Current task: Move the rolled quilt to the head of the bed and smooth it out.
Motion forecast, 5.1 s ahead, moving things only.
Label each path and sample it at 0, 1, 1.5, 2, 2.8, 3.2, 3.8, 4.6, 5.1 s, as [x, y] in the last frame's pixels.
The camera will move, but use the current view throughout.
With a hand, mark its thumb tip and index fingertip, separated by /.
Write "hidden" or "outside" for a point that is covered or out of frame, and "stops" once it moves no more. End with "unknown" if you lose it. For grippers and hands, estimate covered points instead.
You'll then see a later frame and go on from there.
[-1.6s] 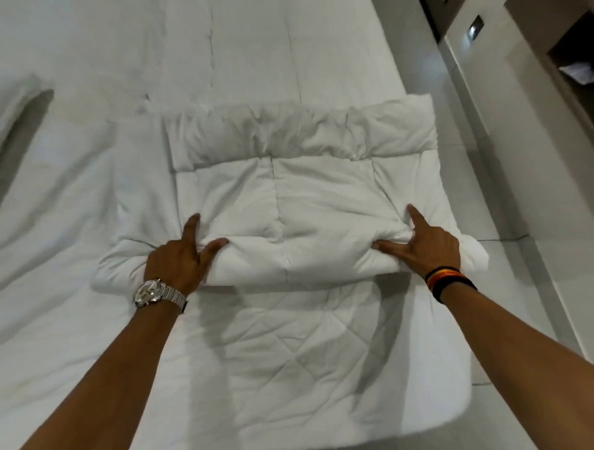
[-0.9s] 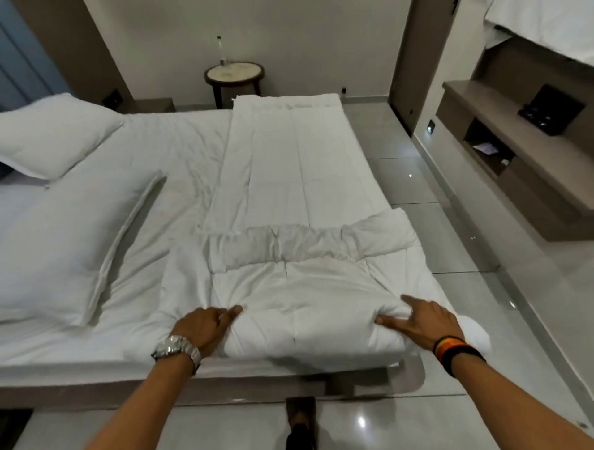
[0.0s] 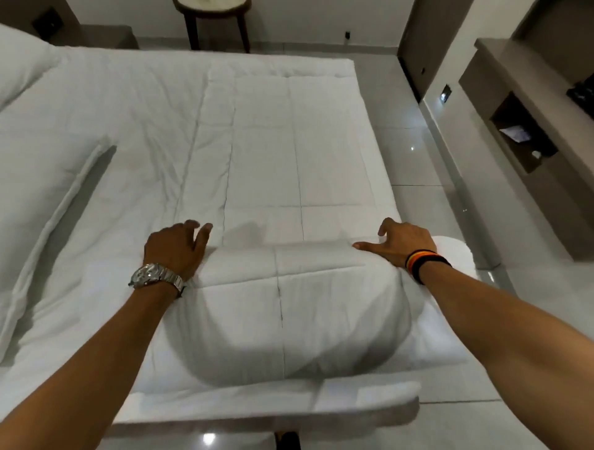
white quilt: [292, 264] [287, 251] [285, 252] [284, 247] [297, 441] [293, 327] [289, 259] [287, 280] [283, 231]
left hand: [207, 222]/[193, 225] [218, 285]/[202, 264] [220, 289]/[197, 264] [217, 253]/[205, 249] [178, 449]/outside [195, 276]/[172, 295] [250, 243]/[239, 227] [233, 356]/[198, 317] [238, 244]/[213, 215]
right hand: [352, 241]/[380, 234] [379, 307]/[396, 279] [354, 278]/[381, 255] [346, 258]/[363, 251] outside [384, 274]/[412, 298] [349, 253]/[366, 229] [364, 351]/[407, 310] [346, 247]/[385, 216]

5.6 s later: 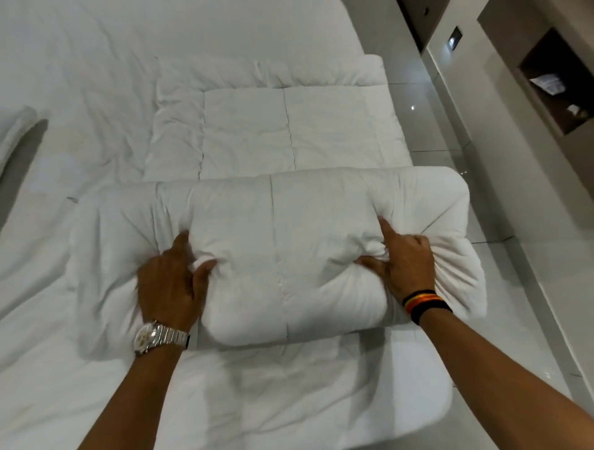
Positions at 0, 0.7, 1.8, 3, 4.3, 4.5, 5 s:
white quilt: [278, 246] [277, 231] outside [293, 243] [292, 240] stops
left hand: [208, 254]/[181, 235] [238, 284]/[178, 243] outside [282, 243]/[258, 206] [186, 214]/[146, 201] [234, 259]/[179, 273] [271, 253]/[224, 314]
right hand: [356, 252]/[384, 218] [354, 269]/[396, 217] outside [374, 211]/[394, 176] [308, 155]/[314, 140] [285, 148]/[304, 149] [277, 162]/[300, 166]

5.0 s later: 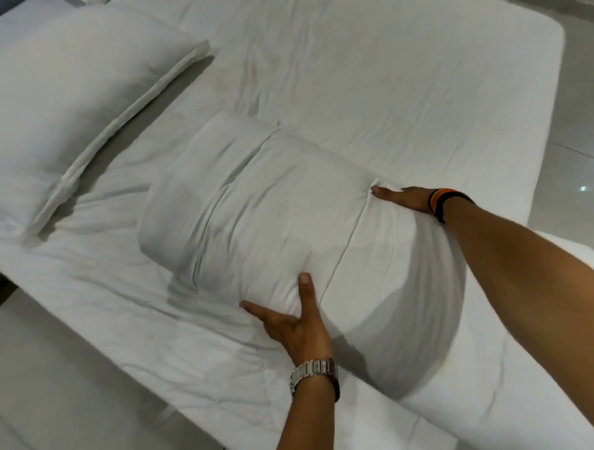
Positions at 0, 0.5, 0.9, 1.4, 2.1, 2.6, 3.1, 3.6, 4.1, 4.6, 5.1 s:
white quilt: [343, 264] [334, 262] [147, 173] outside outside outside outside outside outside hidden hidden
white pillow: [79, 102] [79, 102] [79, 102] [79, 102] [79, 102] [79, 102] [98, 121] [91, 130] outside outside outside
left hand: [309, 274]/[241, 298] [275, 281]/[226, 299] outside outside outside outside outside outside outside outside outside
right hand: [371, 186]/[396, 197] [371, 183]/[383, 199] [178, 96]/[219, 122] outside outside outside outside/[46, 55] outside/[52, 65] outside outside outside

